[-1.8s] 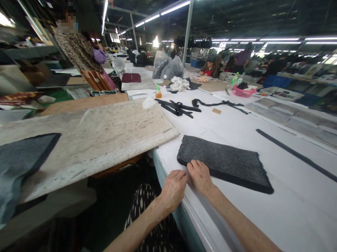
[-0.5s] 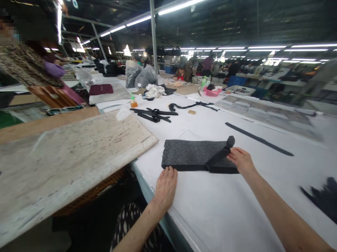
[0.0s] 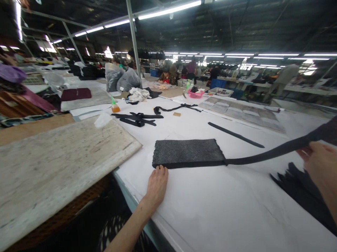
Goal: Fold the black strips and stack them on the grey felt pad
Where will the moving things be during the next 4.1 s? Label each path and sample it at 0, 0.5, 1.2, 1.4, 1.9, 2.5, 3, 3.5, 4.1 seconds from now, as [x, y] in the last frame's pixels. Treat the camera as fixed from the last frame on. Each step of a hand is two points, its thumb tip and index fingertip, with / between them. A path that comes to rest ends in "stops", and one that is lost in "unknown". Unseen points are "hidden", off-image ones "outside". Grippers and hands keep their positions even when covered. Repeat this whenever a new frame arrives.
black fabric strip: hidden hidden [202, 180] [194, 182] [184, 191] [182, 192] [196, 185] [203, 186] [202, 187]
left hand: [159, 177]/[166, 169] [158, 177]/[166, 169] [167, 183]/[168, 192] [162, 198]/[163, 193] [154, 206]/[160, 194] [147, 204]/[154, 193] [158, 196]/[165, 188] [159, 198]/[166, 194] [157, 194]/[163, 194]

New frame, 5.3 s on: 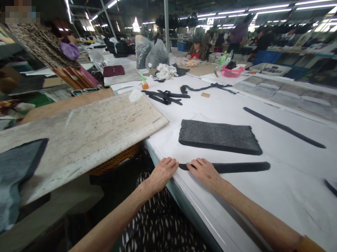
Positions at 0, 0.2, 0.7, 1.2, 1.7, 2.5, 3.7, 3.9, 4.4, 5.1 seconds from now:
black fabric strip: [224, 168] [225, 168] [209, 170] [205, 169] [193, 175] [179, 179] [174, 182] [170, 183] [168, 184] [156, 191]
left hand: [172, 170]/[179, 166] [166, 169]/[175, 167] [165, 166]/[164, 177] [162, 170]/[161, 177] [152, 176]/[151, 183] [144, 172]/[143, 176] [162, 181]/[159, 188] [156, 184]/[154, 191] [154, 184]/[151, 191] [148, 189]/[145, 199]
right hand: [194, 168]/[188, 165] [197, 169]/[190, 165] [178, 173]/[174, 171] [184, 172]/[180, 171] [197, 174]/[190, 173] [182, 178]/[180, 179] [187, 178]/[184, 179] [186, 179]/[184, 180] [184, 180]/[182, 181] [197, 176]/[190, 175]

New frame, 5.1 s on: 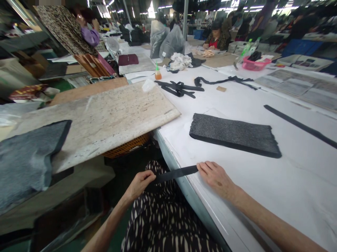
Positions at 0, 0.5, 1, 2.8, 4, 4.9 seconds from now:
black fabric strip: [164, 177] [160, 178] [178, 172] hidden hidden hidden
left hand: [157, 175]/[153, 183] [159, 175]/[156, 183] [182, 168]/[179, 176] [193, 163]/[189, 165] [188, 143]/[197, 139] [188, 142]/[198, 136]
right hand: [206, 170]/[198, 167] [208, 164]/[205, 165] [196, 164]/[204, 172] [332, 186]/[335, 197] [200, 140]/[203, 142] [237, 129]/[235, 133]

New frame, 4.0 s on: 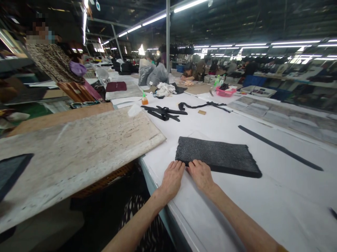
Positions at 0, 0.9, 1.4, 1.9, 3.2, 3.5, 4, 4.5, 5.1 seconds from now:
black fabric strip: [217, 169] [216, 162] [264, 181] outside [230, 195] [229, 195] [230, 194] [229, 194] [228, 196]
left hand: [176, 172]/[184, 166] [176, 171]/[186, 163] [178, 166]/[187, 161] [177, 167]/[186, 161] [177, 191]/[186, 186] [178, 188]/[184, 190] [181, 193]/[183, 195] [180, 199]/[182, 197] [172, 196]/[180, 196]
right hand: [188, 167]/[191, 169] [221, 152]/[220, 157] unknown

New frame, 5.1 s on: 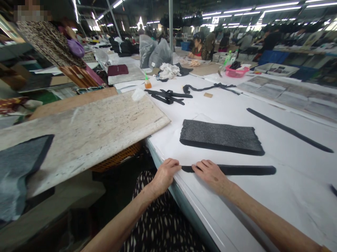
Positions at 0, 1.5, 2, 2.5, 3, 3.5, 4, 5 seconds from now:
black fabric strip: [227, 170] [204, 169] [188, 175] [182, 176] [181, 175] [180, 177] [167, 182] [153, 187]
left hand: [175, 169]/[183, 169] [162, 169]/[160, 177] [153, 175]/[151, 182] [146, 170]/[145, 176] [169, 175]/[166, 182] [166, 176]/[164, 182] [152, 183]/[149, 191] [142, 188]/[138, 197]
right hand: [200, 170]/[193, 166] [190, 169]/[185, 169] [191, 173]/[185, 173] [181, 175]/[178, 176] [181, 175]/[179, 176] [200, 171]/[194, 171] [188, 175]/[183, 175] [194, 174]/[190, 176]

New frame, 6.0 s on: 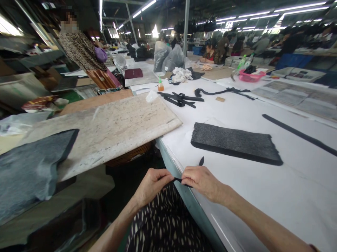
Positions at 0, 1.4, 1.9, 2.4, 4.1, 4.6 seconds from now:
black fabric strip: [175, 179] [226, 173] hidden hidden hidden hidden
black fabric strip: hidden hidden hidden hidden [227, 145] outside
right hand: [182, 180]/[185, 184] [259, 174]/[257, 177] unknown

